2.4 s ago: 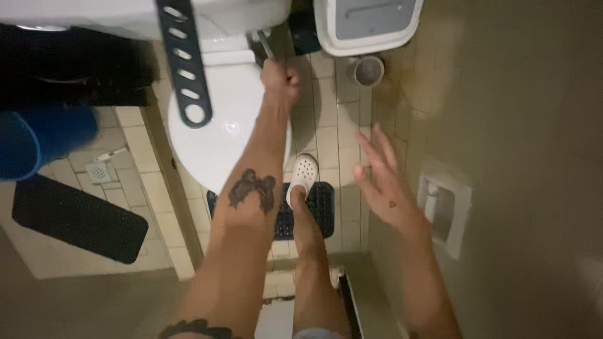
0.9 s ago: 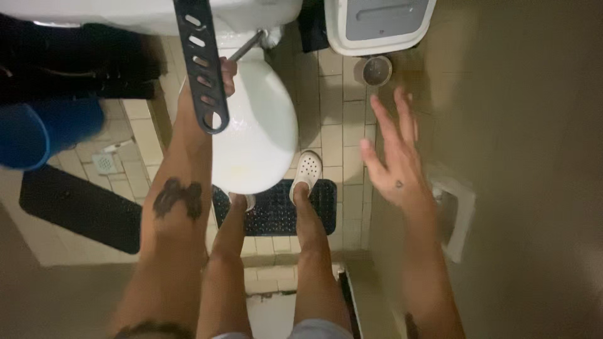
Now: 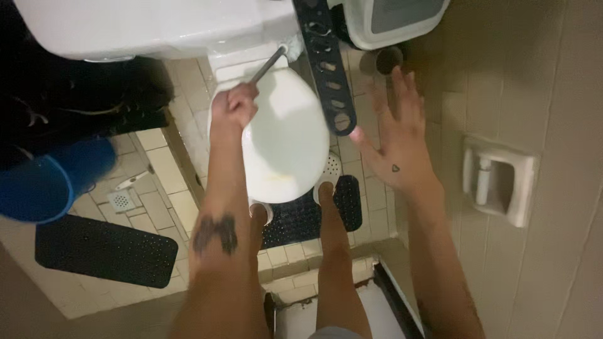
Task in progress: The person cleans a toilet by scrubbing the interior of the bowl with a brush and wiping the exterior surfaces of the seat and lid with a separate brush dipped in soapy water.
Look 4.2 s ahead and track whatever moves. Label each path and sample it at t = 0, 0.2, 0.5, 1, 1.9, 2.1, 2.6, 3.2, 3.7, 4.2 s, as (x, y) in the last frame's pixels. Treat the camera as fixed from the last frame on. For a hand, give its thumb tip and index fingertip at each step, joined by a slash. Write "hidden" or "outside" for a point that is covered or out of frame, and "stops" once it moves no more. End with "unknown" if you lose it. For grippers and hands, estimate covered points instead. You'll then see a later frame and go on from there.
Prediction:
toilet brush with light blue bristles and gray handle: (270, 63) (277, 56) (276, 60) (277, 52) (277, 75) (246, 96) (234, 157) (211, 108) (274, 121) (316, 94)
left hand: (241, 84)/(236, 86) (244, 79)/(242, 80) (242, 83)/(243, 83) (243, 75)/(242, 73) (273, 111)/(270, 115) (244, 160)/(246, 159) (236, 197)/(236, 197) (239, 134)/(233, 138) (286, 170)/(292, 175) (254, 197)/(251, 198)
right hand: (352, 129)/(373, 79) (348, 131)/(375, 79) (348, 124)/(370, 80) (348, 126)/(375, 78) (351, 129)/(372, 83) (348, 124)/(363, 80) (349, 123)/(359, 73) (363, 128)/(372, 79) (302, 150)/(302, 153) (324, 123)/(324, 127)

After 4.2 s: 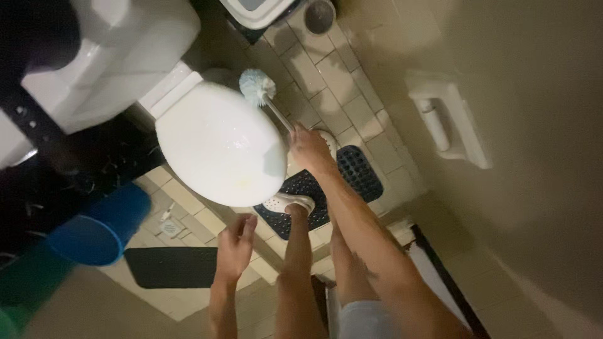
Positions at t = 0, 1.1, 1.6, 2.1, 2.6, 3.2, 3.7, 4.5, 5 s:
toilet brush with light blue bristles and gray handle: (274, 109) (275, 114) (280, 119) (269, 113) (275, 114) (268, 110) (271, 105) (307, 128) (306, 124)
left hand: (251, 220)/(253, 220) (242, 243)/(243, 241) (183, 229)/(184, 227) (170, 223)/(171, 219) (84, 66)/(18, 57) (80, 71)/(48, 57) (86, 73)/outside (95, 65)/(19, 25) (100, 62)/(25, 27)
right hand: (291, 131)/(295, 133) (299, 142)/(299, 124) (301, 150)/(298, 136) (291, 145)/(292, 140) (293, 144)/(297, 142) (297, 148)/(299, 139) (295, 139)/(300, 136) (327, 159)/(333, 158) (324, 152)/(329, 154)

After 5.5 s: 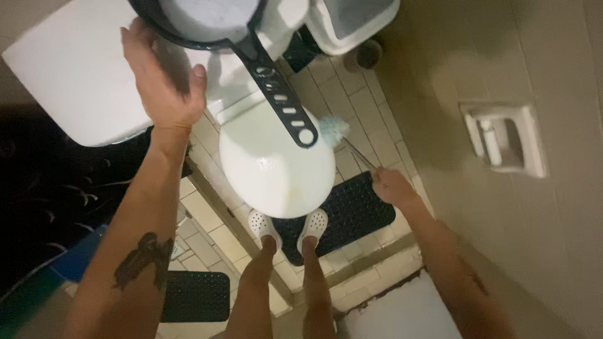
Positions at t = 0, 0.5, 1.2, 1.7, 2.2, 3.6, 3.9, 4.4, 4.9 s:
toilet brush with light blue bristles and gray handle: (353, 149) (276, 100) (273, 99) (273, 93) (273, 92) (258, 85) (260, 81) (261, 89) (267, 93)
left hand: (200, 68)/(137, 21) (201, 59)/(145, 17) (199, 55)/(145, 15) (204, 57)/(148, 16) (200, 54)/(147, 14) (198, 58)/(143, 19) (203, 59)/(146, 18) (202, 59)/(145, 18) (208, 61)/(151, 26)
right hand: (372, 171)/(376, 175) (309, 138)/(315, 131) (284, 140)/(291, 127) (267, 122)/(275, 124) (270, 117)/(270, 126) (245, 116)/(250, 116) (250, 114)/(256, 109) (243, 121)/(251, 113) (258, 128)/(265, 126)

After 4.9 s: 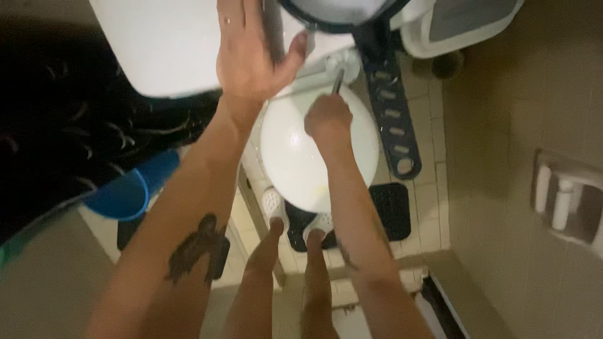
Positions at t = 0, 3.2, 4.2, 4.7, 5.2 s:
toilet brush with light blue bristles and gray handle: (338, 81) (392, 123) (477, 80) (436, 64) (436, 64)
left hand: (303, 40)/outside (293, 46)/(289, 27) (320, 57)/outside unknown
right hand: (318, 116)/(324, 115) (400, 167)/(386, 168) (499, 80)/(519, 73) (448, 182)/(476, 170) (343, 253)/(367, 232)

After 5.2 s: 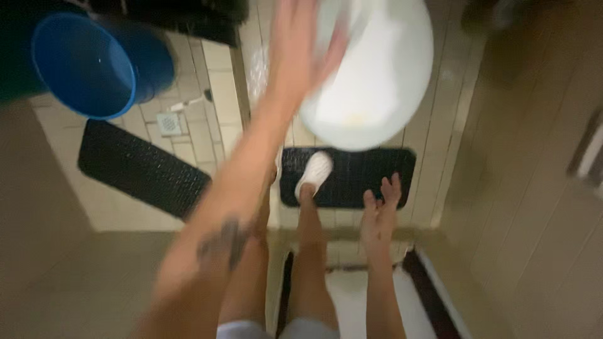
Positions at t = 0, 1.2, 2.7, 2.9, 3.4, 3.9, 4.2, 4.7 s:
white scrub brush with black bristles: (188, 103) (188, 103) outside outside outside outside outside outside
left hand: (322, 69)/(304, 18) (194, 89)/(184, 73) outside outside outside outside outside outside
right hand: (368, 190)/(397, 175) (339, 127)/(362, 100) outside/(534, 330) outside outside outside/(584, 334) (482, 137)/(565, 94) (517, 75)/(578, 35)

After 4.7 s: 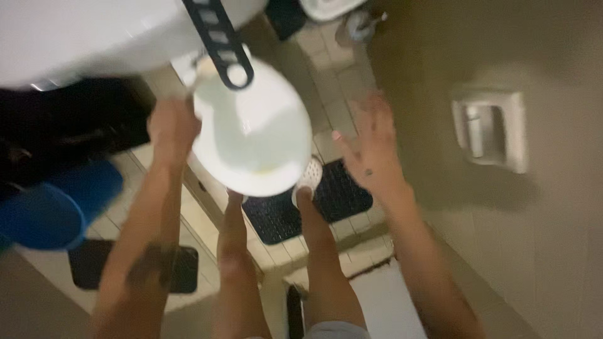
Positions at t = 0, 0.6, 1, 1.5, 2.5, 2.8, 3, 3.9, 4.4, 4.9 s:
white scrub brush with black bristles: (194, 87) (201, 72) (188, 89) (177, 97) (187, 99) (264, 57) (211, 88) (255, 120) (248, 142) (236, 158)
left hand: (195, 112)/(183, 114) (198, 87)/(186, 93) (187, 100)/(176, 117) (177, 99)/(166, 111) (187, 106)/(170, 114) (246, 79)/(239, 81) (198, 99)/(183, 101) (245, 135)/(239, 152) (244, 155)/(242, 161) (234, 166)/(234, 182)
right hand: (336, 134)/(355, 99) (317, 118)/(329, 88) (307, 119)/(319, 86) (289, 121)/(302, 78) (275, 131)/(282, 90) (274, 136)/(277, 93) (280, 137)/(282, 95) (292, 139)/(293, 97) (332, 135)/(338, 91) (321, 144)/(326, 106)

